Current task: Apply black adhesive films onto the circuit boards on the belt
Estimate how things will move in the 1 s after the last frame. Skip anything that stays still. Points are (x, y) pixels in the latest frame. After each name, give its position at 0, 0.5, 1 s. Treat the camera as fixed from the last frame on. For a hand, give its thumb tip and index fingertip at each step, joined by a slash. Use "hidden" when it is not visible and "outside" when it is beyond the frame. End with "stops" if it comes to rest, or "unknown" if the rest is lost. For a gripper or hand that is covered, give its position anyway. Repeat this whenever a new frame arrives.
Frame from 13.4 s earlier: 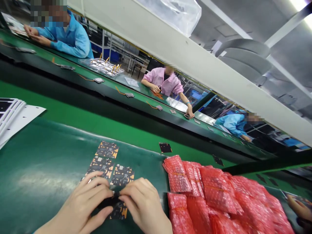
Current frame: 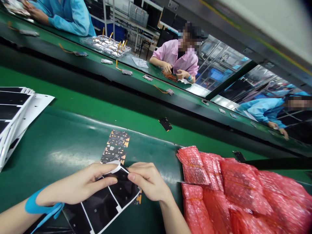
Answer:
white backing sheet of black films: (100, 205) (96, 196) (102, 203)
black adhesive film: (124, 187) (155, 144) (147, 152)
black adhesive film: (100, 208) (104, 190) (118, 189)
left hand: (116, 179)/(125, 172) (105, 166)/(122, 143) (110, 179)/(129, 161)
right hand: (128, 175)/(138, 187) (159, 143)/(155, 154) (159, 160)/(156, 141)

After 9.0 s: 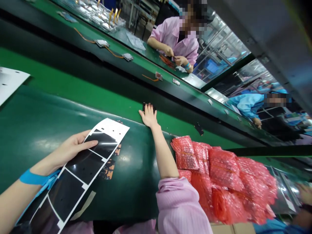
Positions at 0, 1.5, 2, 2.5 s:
black circuit board with orange contacts: (147, 107) (162, 113) stops
white backing sheet of black films: (80, 170) (105, 180) (111, 154) (98, 186)
black adhesive film: (147, 107) (162, 113) stops
black adhesive film: (102, 143) (117, 176) (145, 134) hidden
left hand: (102, 140)/(105, 133) (122, 169)/(109, 175) (96, 158)/(126, 136) (102, 167)/(121, 142)
right hand: (142, 110)/(147, 103) (126, 167)/(114, 165) (158, 131)/(150, 141) (161, 138)/(159, 122)

